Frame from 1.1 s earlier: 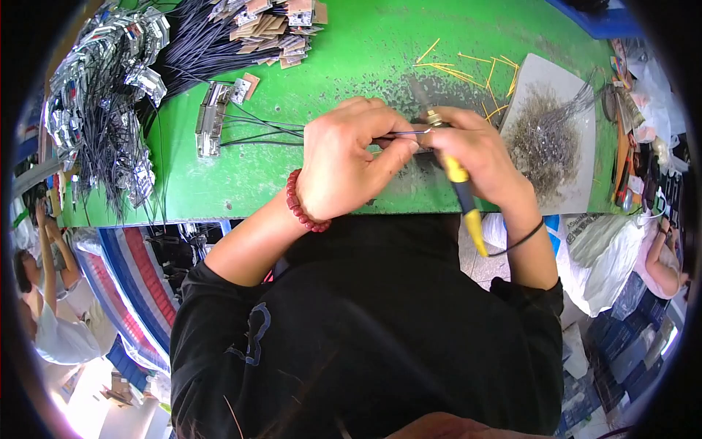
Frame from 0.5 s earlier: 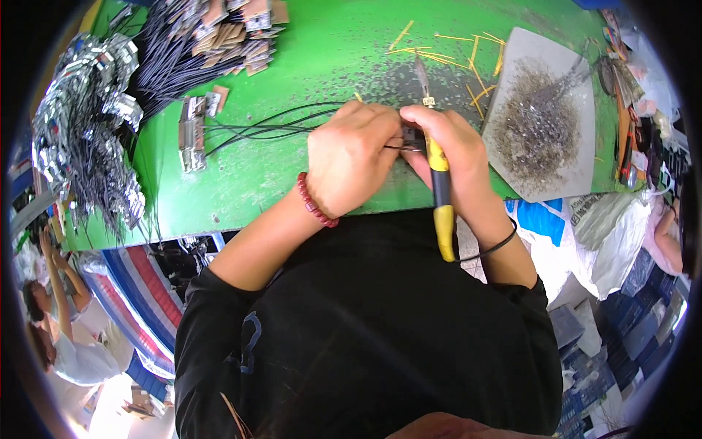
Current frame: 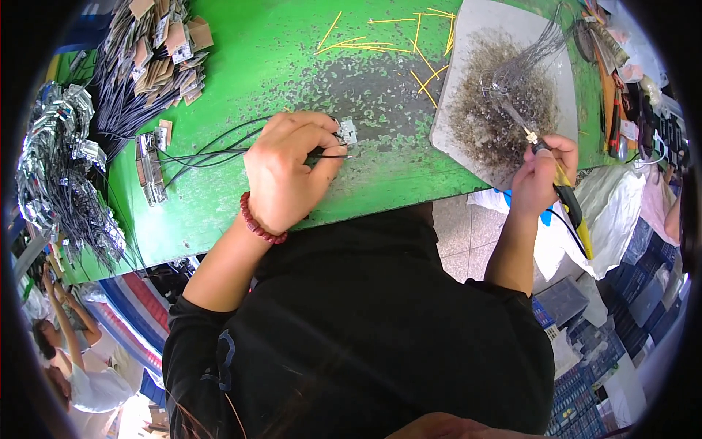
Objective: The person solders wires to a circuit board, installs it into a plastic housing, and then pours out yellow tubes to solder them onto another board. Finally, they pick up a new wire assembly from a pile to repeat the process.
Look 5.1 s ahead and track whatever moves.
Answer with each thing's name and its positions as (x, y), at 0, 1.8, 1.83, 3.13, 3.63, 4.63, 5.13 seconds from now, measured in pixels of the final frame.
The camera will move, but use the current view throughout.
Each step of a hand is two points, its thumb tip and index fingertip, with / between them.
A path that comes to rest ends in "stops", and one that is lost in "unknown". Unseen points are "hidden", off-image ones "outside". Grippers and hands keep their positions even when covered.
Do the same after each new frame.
yellow and black soldering iron: (559, 179) (446, 193) (446, 193) (454, 191) (451, 188) (454, 185) (459, 185)
left hand: (333, 147)/(329, 147) (336, 142)/(331, 144) (336, 142)/(331, 143) (329, 135)/(327, 133) (333, 128)/(325, 125) unknown
right hand: (542, 148)/(547, 136) (409, 182)/(427, 166) (409, 182)/(426, 165) (415, 179)/(430, 163) (413, 175)/(429, 159) (417, 172)/(431, 157) (427, 173)/(443, 145)

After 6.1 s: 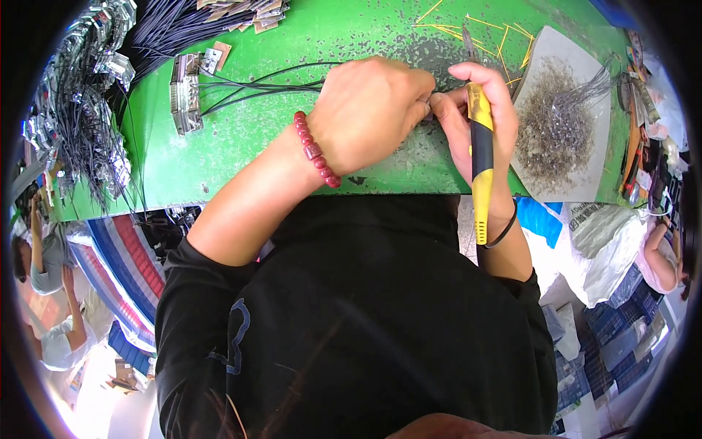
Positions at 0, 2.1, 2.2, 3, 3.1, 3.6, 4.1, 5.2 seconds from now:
yellow and black soldering iron: (480, 121) (579, 196) (580, 194) (510, 187) (510, 187) (511, 185) (515, 189) (510, 183)
left hand: (418, 109)/(408, 99) (407, 101)/(403, 102) (407, 101)/(403, 102) (412, 101)/(406, 101) (413, 101)/(407, 102) (412, 101)/(406, 101) (413, 102)/(407, 102) (408, 98)/(396, 97)
right hand: (437, 97)/(451, 70) (567, 162)/(575, 163) (566, 160)/(574, 161) (479, 166)/(497, 157) (480, 167)/(497, 158) (478, 162)/(496, 155) (483, 166)/(501, 158) (478, 161)/(496, 154)

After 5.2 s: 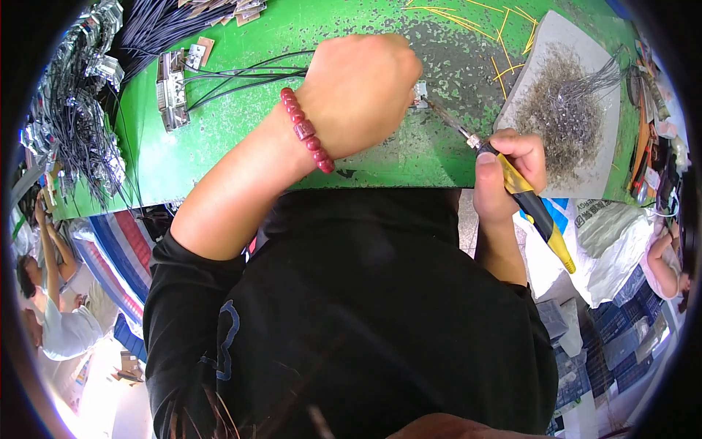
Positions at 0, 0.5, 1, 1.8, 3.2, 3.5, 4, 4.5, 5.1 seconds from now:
yellow and black soldering iron: (511, 178) (511, 175) (507, 177) (492, 154) (613, 138) (596, 174) (592, 191) outside outside
black wire assembly with chrome lamps: (254, 74) (254, 73) (252, 76) (257, 83) (195, 101) stops
left hand: (400, 86)/(387, 85) (402, 84)/(386, 83) (400, 84)/(386, 84) (406, 101)/(394, 97) unknown
right hand: (477, 153)/(496, 146) (476, 152)/(495, 144) (471, 153)/(492, 144) (452, 118)/(464, 97) (583, 106)/(591, 108) (569, 146)/(570, 166) (564, 156)/(572, 176) outside outside

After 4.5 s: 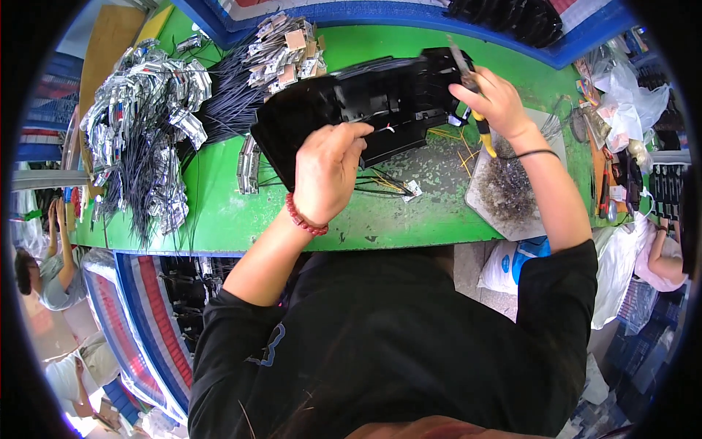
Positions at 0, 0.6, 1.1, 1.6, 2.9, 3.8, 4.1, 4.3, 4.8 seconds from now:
yellow and black soldering iron: (475, 99) (440, 117) (472, 118) (454, 187) (456, 201) (447, 200) stops
black plastic housing: (356, 110) (344, 126) (338, 140) stops
left hand: (361, 142)/(366, 130) (378, 160)/(375, 159) (396, 167)/(395, 164) (407, 182)/(403, 179) (402, 183)/(401, 181) (405, 184)/(400, 185) (405, 183)/(400, 184) stops
right hand: (472, 96)/(451, 88) (430, 100)/(411, 86) (447, 87)/(448, 68) (416, 181)/(433, 155) (421, 189)/(437, 169) (411, 192)/(425, 168) (412, 192)/(423, 168) (415, 186)/(428, 162) (417, 183)/(432, 164)

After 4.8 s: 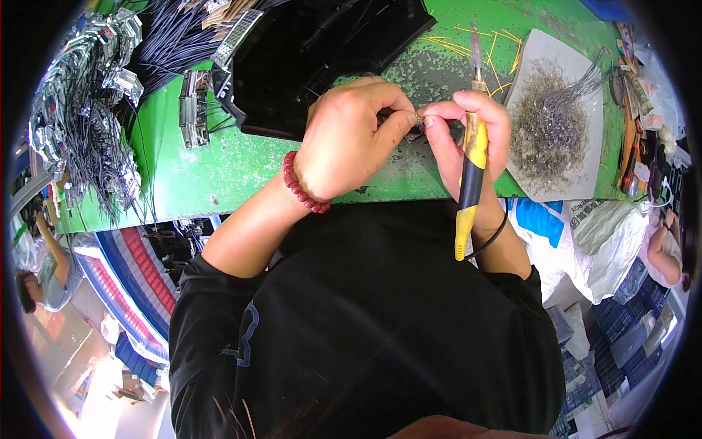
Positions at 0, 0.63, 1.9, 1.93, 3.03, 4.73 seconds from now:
yellow and black soldering iron: (476, 145) (482, 133) (454, 145) (460, 145) (574, 190) (504, 187)
right hand: (426, 117)/(453, 95) (424, 119)/(452, 83) (426, 132)/(432, 97) (435, 130)/(444, 97) (563, 163)/(567, 159) (477, 167)/(492, 159)

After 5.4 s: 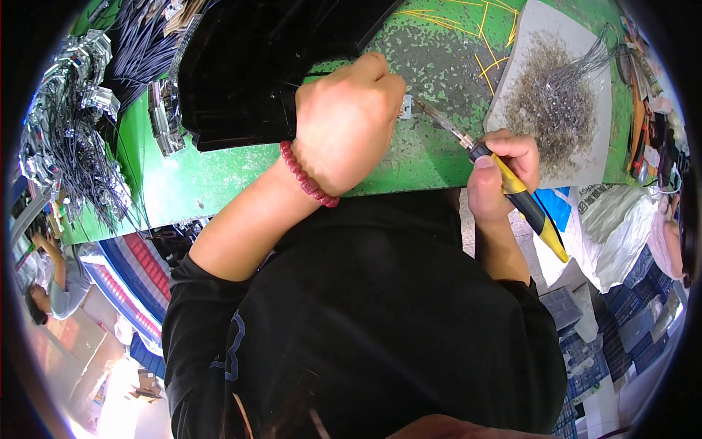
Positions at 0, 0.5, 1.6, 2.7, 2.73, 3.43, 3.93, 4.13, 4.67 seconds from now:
yellow and black soldering iron: (505, 177) (503, 175) (504, 174) (510, 170) (512, 170) (508, 152) (494, 170) (493, 170) hidden
left hand: (387, 99)/(382, 104) (385, 91)/(378, 96) (390, 99)/(389, 95) (386, 98)/(386, 96) (389, 99)/(388, 95) (385, 103)/(397, 97) (384, 103)/(394, 96) (379, 107)/(392, 101) (382, 105)/(391, 102)
right hand: (477, 157)/(494, 147) (471, 152)/(488, 144) (473, 152)/(489, 142) (474, 147)/(493, 136) (478, 148)/(497, 136) (472, 132)/(494, 116) (454, 150)/(475, 136) (454, 148)/(474, 136) unknown

